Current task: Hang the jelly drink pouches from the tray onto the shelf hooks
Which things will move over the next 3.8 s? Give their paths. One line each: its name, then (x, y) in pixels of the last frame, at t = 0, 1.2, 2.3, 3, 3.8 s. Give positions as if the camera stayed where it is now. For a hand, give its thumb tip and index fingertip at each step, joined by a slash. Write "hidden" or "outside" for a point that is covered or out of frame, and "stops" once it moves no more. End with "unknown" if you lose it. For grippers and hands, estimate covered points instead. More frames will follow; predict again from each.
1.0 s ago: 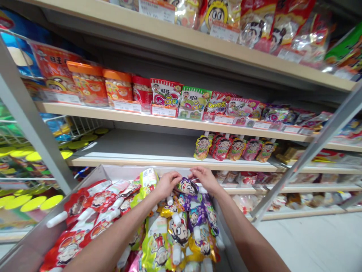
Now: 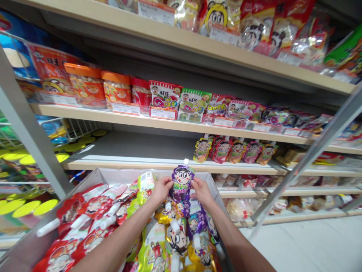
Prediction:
purple jelly drink pouch: (182, 181) (184, 147) stops
orange jelly drink pouch: (168, 214) (168, 214) (165, 210) (167, 193) (169, 190)
left hand: (175, 181)/(175, 184) (177, 149)/(178, 148) (161, 200)/(169, 199) (164, 184)/(171, 180) (167, 178)/(169, 180)
right hand: (190, 180)/(188, 183) (190, 147)/(187, 145) (174, 206)/(167, 199) (175, 188)/(172, 182) (179, 185)/(175, 185)

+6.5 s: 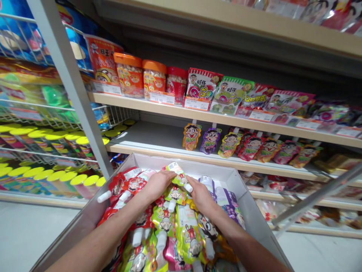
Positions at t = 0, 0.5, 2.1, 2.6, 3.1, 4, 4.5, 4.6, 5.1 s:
yellow-green jelly drink pouch: (177, 177) (184, 170) (170, 133) (170, 133) (170, 133) (170, 133) (170, 133) (170, 133) hidden
yellow-green jelly drink pouch: (175, 195) (175, 195) (175, 195) (175, 195) (177, 184) (179, 175) (180, 175) (175, 166) (168, 137)
left hand: (171, 180)/(179, 177) (177, 164)/(179, 167) (164, 134)/(166, 133) (163, 157)/(167, 152) (168, 189)/(174, 189) (172, 167)/(176, 170) (171, 173)/(171, 175) (167, 165)/(166, 167) (161, 137)/(160, 139)
right hand: (191, 189)/(182, 177) (198, 166)/(194, 164) (180, 131)/(176, 134) (181, 155)/(178, 148) (186, 197)/(178, 183) (189, 173)/(185, 174) (188, 169)/(185, 170) (185, 159)/(183, 164) (177, 135)/(175, 139)

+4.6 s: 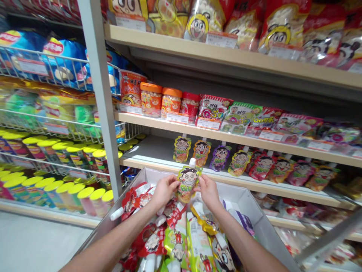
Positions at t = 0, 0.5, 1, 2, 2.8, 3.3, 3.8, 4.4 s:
yellow-green jelly drink pouch: (188, 184) (180, 153) (181, 152) stops
red jelly drink pouch: (172, 194) (172, 194) (172, 194) (171, 200) (197, 192) (201, 197) (203, 195) (179, 190)
left hand: (180, 182)/(179, 184) (173, 153)/(172, 154) (173, 152)/(174, 150) (166, 199)/(171, 203) (192, 179)/(191, 174) (195, 178)/(190, 176) (194, 182)/(189, 182) (184, 191)/(182, 180)
right hand: (198, 177)/(196, 182) (188, 151)/(187, 155) (189, 149)/(186, 150) (175, 204)/(169, 196) (204, 182)/(196, 184) (208, 187)/(201, 191) (208, 185)/(203, 190) (186, 186)/(180, 187)

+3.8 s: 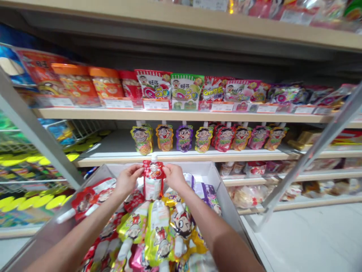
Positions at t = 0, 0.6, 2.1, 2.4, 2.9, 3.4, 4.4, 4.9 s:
red jelly drink pouch: (153, 180) (117, 181) (110, 142) (97, 142) (97, 142) (97, 142) (97, 142) hidden
red jelly drink pouch: hidden hidden (109, 197) (109, 197) (111, 200) (110, 195) (95, 165) (109, 147)
left hand: (145, 169)/(144, 170) (133, 180)/(134, 170) (109, 145)/(112, 140) (105, 169)/(113, 162) (103, 194)/(112, 193) (102, 190)/(111, 188) (90, 159)/(95, 161) (105, 142)/(108, 143)
right hand: (164, 169)/(160, 175) (133, 175)/(129, 177) unknown

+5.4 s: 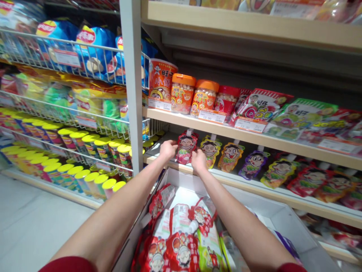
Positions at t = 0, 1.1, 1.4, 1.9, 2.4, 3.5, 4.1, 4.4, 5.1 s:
red jelly drink pouch: (160, 202) (162, 204) (166, 196) (171, 197) (183, 184) (185, 150) (187, 148) stops
red jelly drink pouch: (203, 216) (203, 216) (203, 216) (203, 216) (203, 216) (203, 216) (203, 216) (206, 219) (210, 218)
left hand: (178, 146)/(177, 143) (159, 194)/(160, 192) (160, 186)/(167, 181) (171, 182)/(169, 188) (176, 178)/(176, 182) (178, 146)/(180, 148) (188, 178)/(190, 172) (200, 214)/(203, 213) (202, 225)/(211, 216)

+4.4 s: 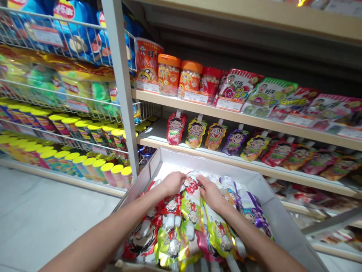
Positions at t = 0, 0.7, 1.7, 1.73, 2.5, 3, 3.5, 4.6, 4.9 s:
red jelly drink pouch: (191, 184) (193, 182) (191, 167) (190, 167) (172, 134) (175, 132) stops
red jelly drink pouch: (171, 204) (171, 204) (171, 204) (171, 204) (171, 204) (171, 204) (173, 198) (175, 176) (177, 169)
left hand: (185, 179)/(189, 180) (186, 185)/(194, 180) (187, 162)/(189, 162) (185, 160)/(188, 161) (165, 134)/(167, 136) (167, 131)/(169, 132) (170, 174)/(176, 172) (168, 180)/(173, 177) (171, 165)/(174, 168)
right hand: (202, 188)/(194, 177) (198, 182)/(193, 174) (199, 169)/(194, 172) (198, 168)/(193, 171) (180, 136)/(177, 140) (182, 135)/(179, 136) (184, 187)/(177, 178) (186, 172)/(181, 175) (187, 158)/(184, 161)

